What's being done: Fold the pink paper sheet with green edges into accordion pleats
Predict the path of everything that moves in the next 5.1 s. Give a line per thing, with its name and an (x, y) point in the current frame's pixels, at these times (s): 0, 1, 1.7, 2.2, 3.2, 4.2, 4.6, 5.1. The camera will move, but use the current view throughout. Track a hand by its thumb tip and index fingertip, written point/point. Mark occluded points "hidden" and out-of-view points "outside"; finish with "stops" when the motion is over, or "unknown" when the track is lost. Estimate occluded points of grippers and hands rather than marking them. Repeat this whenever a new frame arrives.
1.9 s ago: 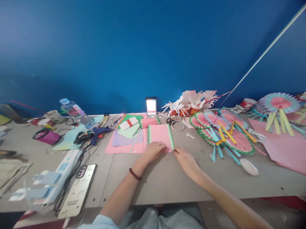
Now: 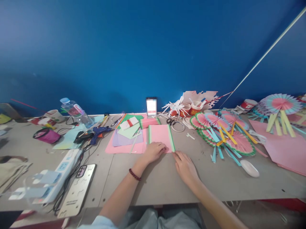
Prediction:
left hand: (164, 149)/(165, 151) (163, 150)/(162, 151) (158, 150)/(160, 152) (161, 150)/(162, 151) (161, 150)/(162, 151) (159, 150)/(159, 151) stops
right hand: (180, 160)/(172, 153) (175, 161)/(167, 154) stops

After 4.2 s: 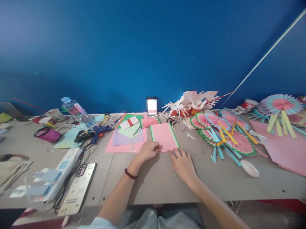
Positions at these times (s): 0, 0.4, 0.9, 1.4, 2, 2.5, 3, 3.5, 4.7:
left hand: (159, 150)/(159, 151) (157, 150)/(159, 151) (157, 150)/(158, 151) (159, 150)/(159, 151) (159, 149)/(159, 146) (158, 149)/(159, 142) (158, 151)/(161, 148) (159, 152)/(161, 152) (156, 149)/(158, 144)
right hand: (175, 160)/(168, 151) (175, 160)/(168, 151) (174, 160)/(166, 152) (169, 159)/(163, 151) (167, 161)/(162, 153) (166, 160)/(162, 153) (166, 161)/(163, 153) (175, 152)/(171, 149) (175, 147)/(175, 147)

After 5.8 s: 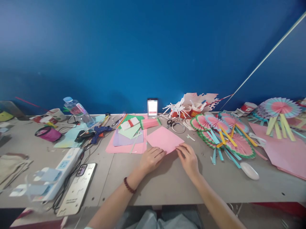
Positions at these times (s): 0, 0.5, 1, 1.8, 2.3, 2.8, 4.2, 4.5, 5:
pink paper sheet with green edges: (165, 139) (164, 140) (164, 133) (157, 134) stops
left hand: (163, 155)/(167, 153) (160, 156)/(166, 150) (157, 146)/(162, 144) (159, 148)/(161, 148) (158, 146)/(160, 148) (158, 146)/(160, 147) (158, 146)/(161, 147) stops
right hand: (179, 150)/(175, 148) (181, 150)/(176, 147) (186, 137)/(181, 136) (169, 146)/(167, 147) (171, 146)/(170, 147) (171, 144)/(170, 146) (172, 146)/(170, 146) (170, 145)/(168, 146) (166, 147)/(167, 148)

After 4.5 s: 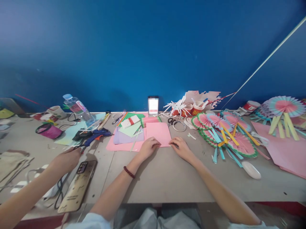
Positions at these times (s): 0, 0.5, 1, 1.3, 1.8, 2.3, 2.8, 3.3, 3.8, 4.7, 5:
right hand: (171, 144)/(168, 145) (167, 145)/(167, 147) (168, 145)/(167, 147) (169, 144)/(168, 145) (168, 144)/(168, 144) (168, 144)/(168, 145) (168, 144)/(168, 145) (170, 144)/(169, 142) (169, 151)/(166, 149) (170, 153)/(165, 148) (170, 154)/(164, 148)

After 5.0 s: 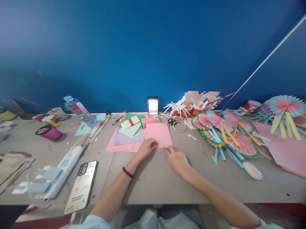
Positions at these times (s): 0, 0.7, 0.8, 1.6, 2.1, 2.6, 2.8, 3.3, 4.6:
left hand: (157, 146)/(158, 145) (158, 146)/(158, 145) (158, 145)/(158, 145) (155, 145)/(156, 146) (155, 145)/(154, 142) (150, 144)/(154, 142) (150, 144)/(154, 143) (151, 143)/(154, 144) (150, 148)/(154, 150)
right hand: (170, 155)/(164, 148) (166, 158)/(161, 148) stops

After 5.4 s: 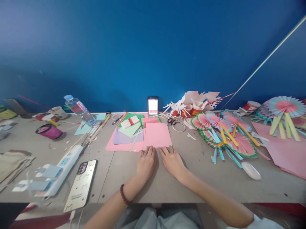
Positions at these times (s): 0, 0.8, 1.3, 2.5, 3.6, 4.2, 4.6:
pink paper sheet with green edges: (157, 135) (158, 135) (158, 135) (158, 135) (156, 134) (162, 127) (154, 139)
left hand: (152, 157)/(156, 148) (153, 158)/(157, 148) (155, 159)/(157, 148) (151, 149)/(155, 147) (150, 144)/(152, 144) (149, 146)/(149, 139) (160, 154)/(161, 148)
right hand: (164, 158)/(159, 147) (164, 158)/(159, 148) (167, 157)/(162, 148) (169, 149)/(165, 147) (171, 142)/(169, 143) (176, 136)/(175, 137) (167, 143)/(169, 140)

